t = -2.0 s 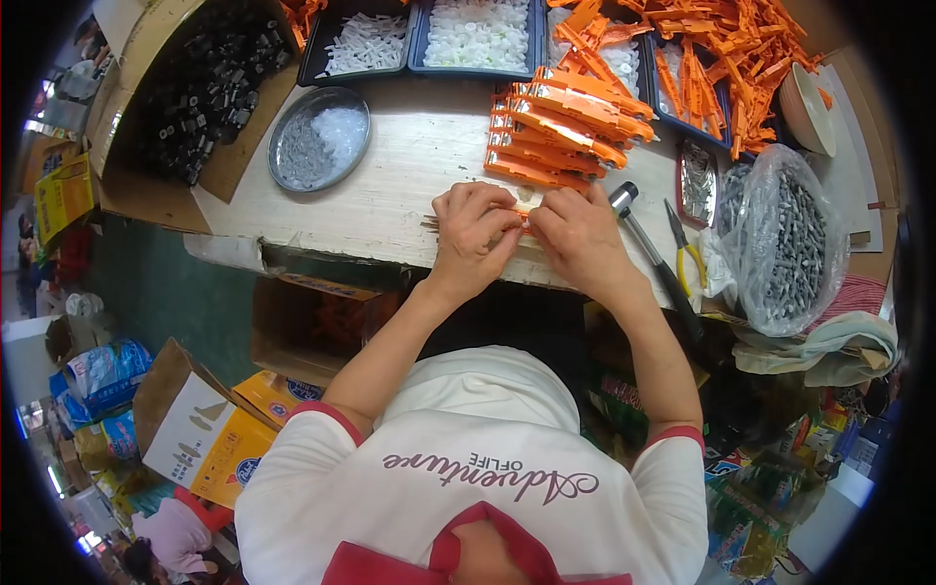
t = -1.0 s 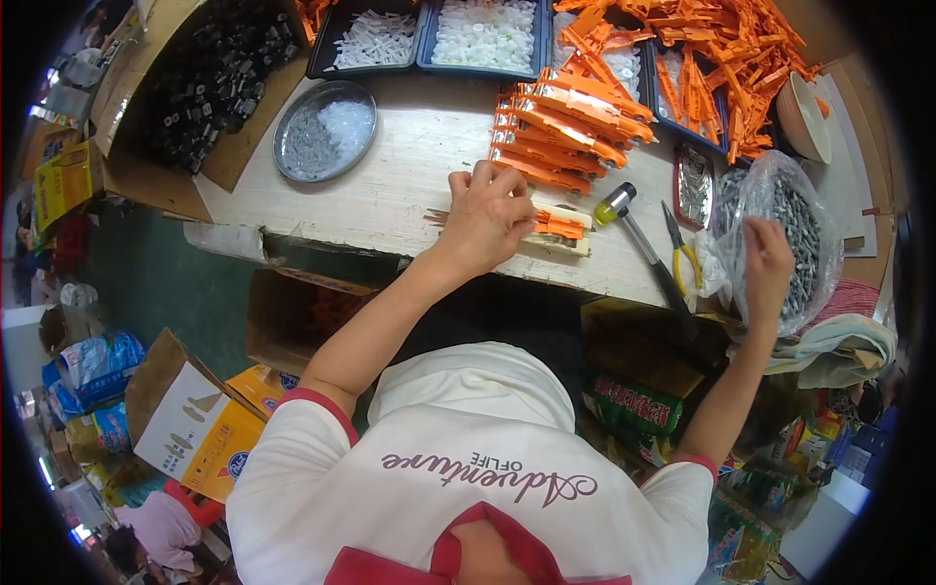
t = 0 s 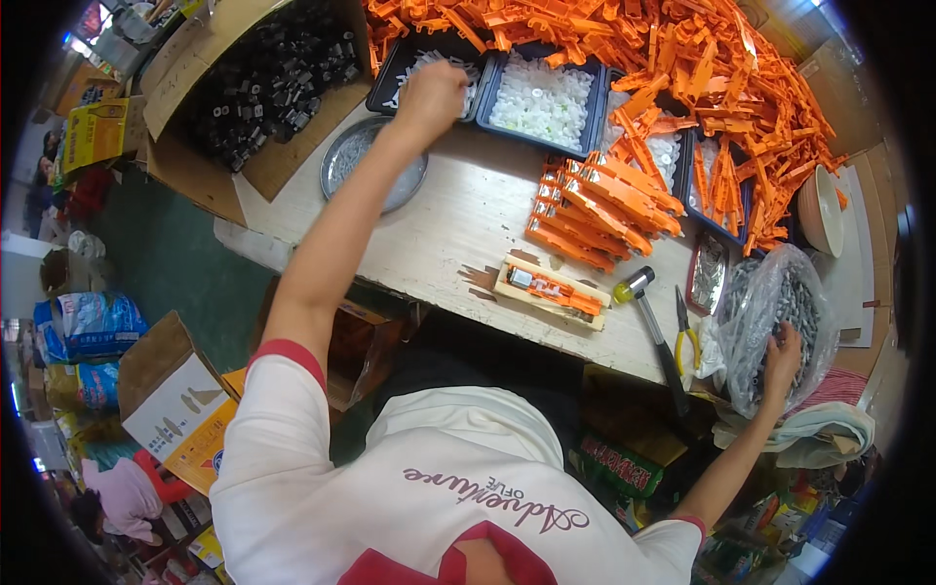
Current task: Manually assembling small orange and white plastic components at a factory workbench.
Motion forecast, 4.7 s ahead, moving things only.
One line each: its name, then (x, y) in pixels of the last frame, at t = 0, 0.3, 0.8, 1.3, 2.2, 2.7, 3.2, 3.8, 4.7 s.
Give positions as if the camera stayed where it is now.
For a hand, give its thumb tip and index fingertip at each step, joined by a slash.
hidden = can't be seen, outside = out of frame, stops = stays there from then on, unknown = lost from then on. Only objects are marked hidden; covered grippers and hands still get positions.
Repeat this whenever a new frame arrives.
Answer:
small grey plastic tube: hidden hidden hidden hidden (637, 292) (552, 280) (551, 283) (581, 304) (554, 308)
small white plastic plunger: hidden hidden (395, 137) (407, 160) (429, 206) (527, 258) (531, 272) (554, 287) (537, 303)
left hand: (466, 91)/(469, 85) (448, 83)/(452, 77) (398, 116)/(401, 108) (369, 190)/(371, 180) (422, 208)/(427, 197) (505, 266)/(515, 254) (515, 276)/(525, 263) (532, 295)/(541, 287) (540, 295)/(541, 288)
right hand: (776, 338)/(782, 329) (776, 335)/(780, 327) (785, 344)/(788, 340) (782, 336)/(789, 330) (645, 302)/(646, 283) (560, 297)/(566, 279) (563, 301)/(567, 282) (583, 317)/(584, 301) (573, 321)/(572, 304)

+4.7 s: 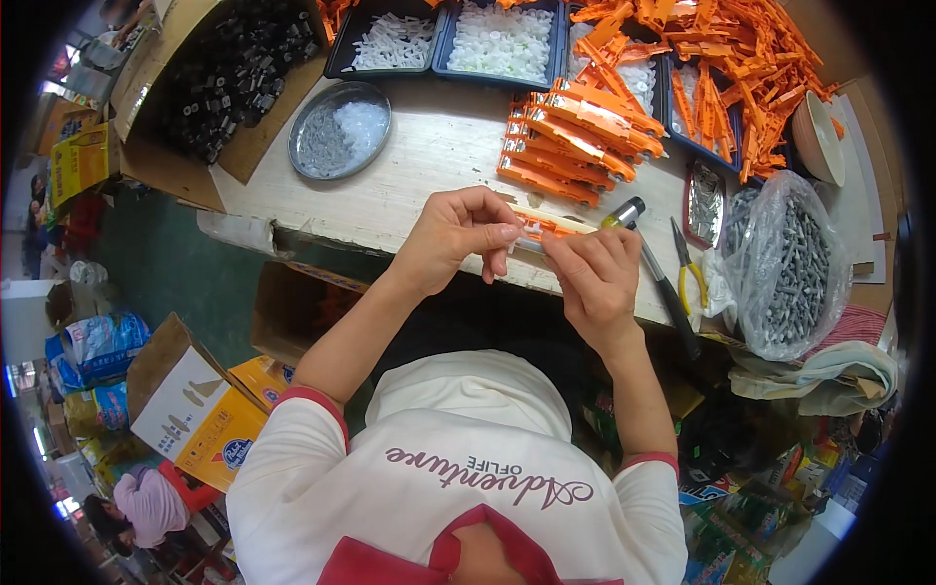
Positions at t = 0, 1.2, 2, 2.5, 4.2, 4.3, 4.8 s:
orange plastic cover half: hidden hidden hidden hidden (691, 106) (704, 107) (623, 205)
small grey plastic tube: (532, 246) (551, 246) (569, 238) stops
small white plastic plunger: (512, 243) (523, 242) (536, 224) (540, 230) hidden hidden hidden
left hand: (514, 233)/(515, 226) (525, 221)/(537, 227) (533, 236)/(534, 217) (535, 236)/(533, 229) (527, 246)/(529, 243) (528, 244)/(530, 241) (496, 231)/(503, 202)
right hand: (556, 259)/(550, 238) (577, 260)/(573, 242) (585, 250)/(586, 237) (584, 250)/(581, 238) (683, 105)/(692, 103) (701, 103)/(701, 97) (611, 215)/(618, 187)

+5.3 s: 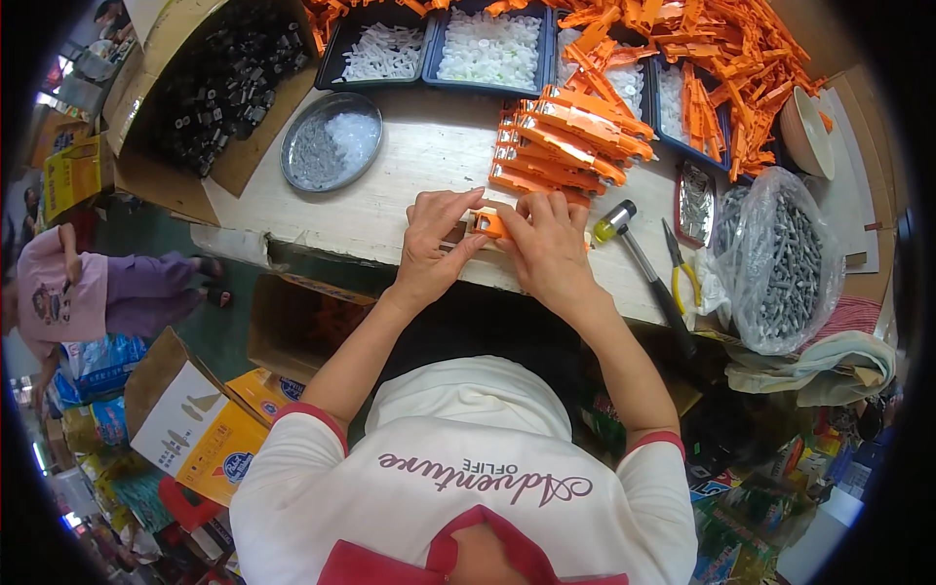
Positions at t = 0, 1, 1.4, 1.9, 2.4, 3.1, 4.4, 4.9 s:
yellow-faced mallet with black handle: (646, 269) (636, 254) (604, 280) (610, 272) (602, 282) (582, 261) (557, 243) (598, 245)
orange plastic housing with metal tip: (515, 231) (537, 240) (534, 239) (535, 239) (536, 238) (522, 233) (512, 227) (528, 234)
orange plastic cover half: (512, 225) (538, 233) (535, 233) (536, 233) (538, 232) (522, 229) (511, 223) (528, 230)
left hand: (477, 237)/(482, 192) (476, 238)/(527, 234) (476, 238)/(536, 239) (482, 236)/(526, 239) (482, 238)/(527, 241) (491, 227)/(523, 191) (527, 288)/(544, 260) (512, 271)/(529, 255)
right hand: (505, 241)/(503, 214) (640, 261)/(643, 246) (601, 279)/(605, 270) (598, 271)/(609, 278) (592, 274)/(605, 282) (571, 251)/(574, 237) (534, 221)/(538, 214) (584, 231)/(583, 217)

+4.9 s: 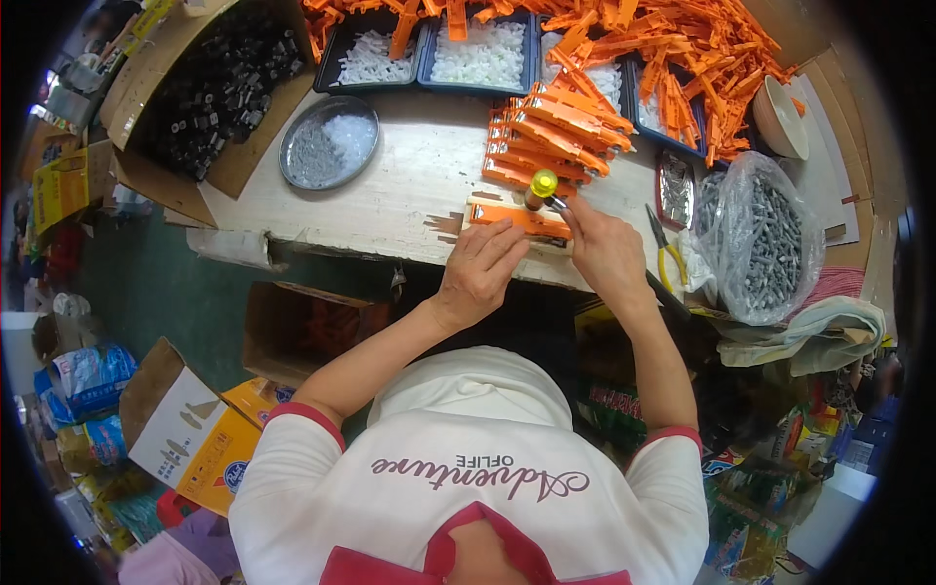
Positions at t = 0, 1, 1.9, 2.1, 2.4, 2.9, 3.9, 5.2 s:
yellow-faced mallet with black handle: (588, 228) (638, 261) stops
yellow-handled needle-nose pliers: (664, 247) (663, 233) (583, 309) (624, 275) (656, 245) (661, 253) stops
orange plastic housing with metal tip: (521, 224) (500, 208) (471, 259) (474, 259) (486, 265) (510, 290) (529, 275) (525, 286)
orange plastic cover half: (521, 219) (500, 208) (471, 259) (474, 259) (486, 265) (510, 290) (529, 273) (525, 286)
left hand: (507, 260)/(523, 242) (490, 187)/(501, 172) (463, 216)/(498, 213) (467, 218)/(498, 218) (488, 228)/(510, 232) (531, 269)/(534, 280) (524, 289)/(539, 256) (532, 294)/(539, 278)
right hand: (573, 218)/(571, 205) (659, 233)/(662, 226) (566, 325)/(557, 283) (628, 273)/(638, 235) (647, 253)/(658, 230) (544, 261)/(541, 253) (560, 288)/(554, 263) (547, 307)/(558, 285)

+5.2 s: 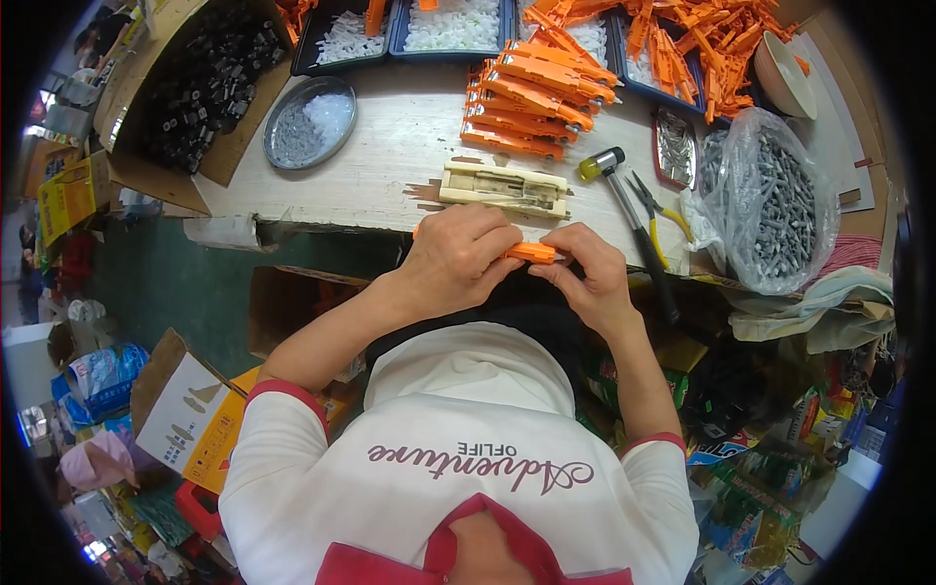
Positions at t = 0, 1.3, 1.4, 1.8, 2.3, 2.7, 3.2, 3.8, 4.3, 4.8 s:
yellow-faced mallet with black handle: (632, 222) (632, 222) (632, 222) (632, 222) (632, 222) (632, 222) (632, 222) (638, 211) (586, 227) (587, 209)
orange plastic housing with metal tip: (507, 250) (512, 251) (511, 253) (509, 262) (514, 253) (516, 238) (513, 185) stops
orange plastic cover half: (507, 250) (512, 251) (511, 253) (509, 262) (514, 253) (516, 238) (513, 182) stops
left hand: (514, 258)/(520, 240) (488, 267)/(497, 236) (495, 267)/(500, 237) (491, 271)/(503, 247) (487, 261)/(509, 232) (487, 259)/(511, 217) (481, 194)/(494, 167) (479, 185)/(496, 173) (485, 191)/(499, 178) (487, 188)/(497, 180)
right hand: (534, 272)/(544, 248) (550, 272)/(563, 255) (549, 272)/(562, 254) (545, 281)/(559, 265) (545, 281)/(561, 253) (558, 249)/(564, 245) (603, 200)/(612, 204) (633, 215)/(639, 206) (586, 220)/(588, 205) (580, 211)/(580, 190)

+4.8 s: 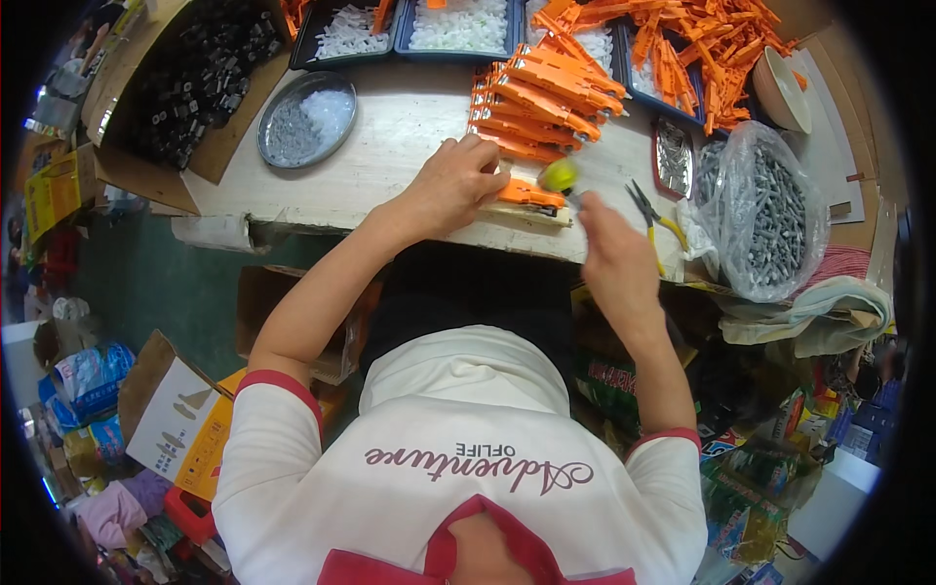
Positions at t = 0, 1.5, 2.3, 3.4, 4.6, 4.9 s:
yellow-faced mallet with black handle: (592, 219) (623, 230) stops
yellow-handled needle-nose pliers: (654, 219) (651, 252) (533, 274) (473, 291) (541, 237) (524, 237)
orange plastic housing with metal tip: (518, 192) (489, 216) (476, 246) (392, 318) (453, 173) (465, 215)
orange plastic cover half: (518, 190) (489, 216) (476, 246) (392, 318) (453, 173) (465, 215)
left hand: (488, 194)/(498, 186) (491, 221)/(500, 178) (484, 249)/(492, 235) (411, 290)/(424, 294) (466, 150)/(477, 119) (479, 221)/(481, 198)
right hand: (583, 220)/(582, 199) (664, 231)/(641, 225) (523, 285)/(525, 276) (484, 306)/(493, 292) (534, 255)/(541, 248) (518, 261)/(525, 246)

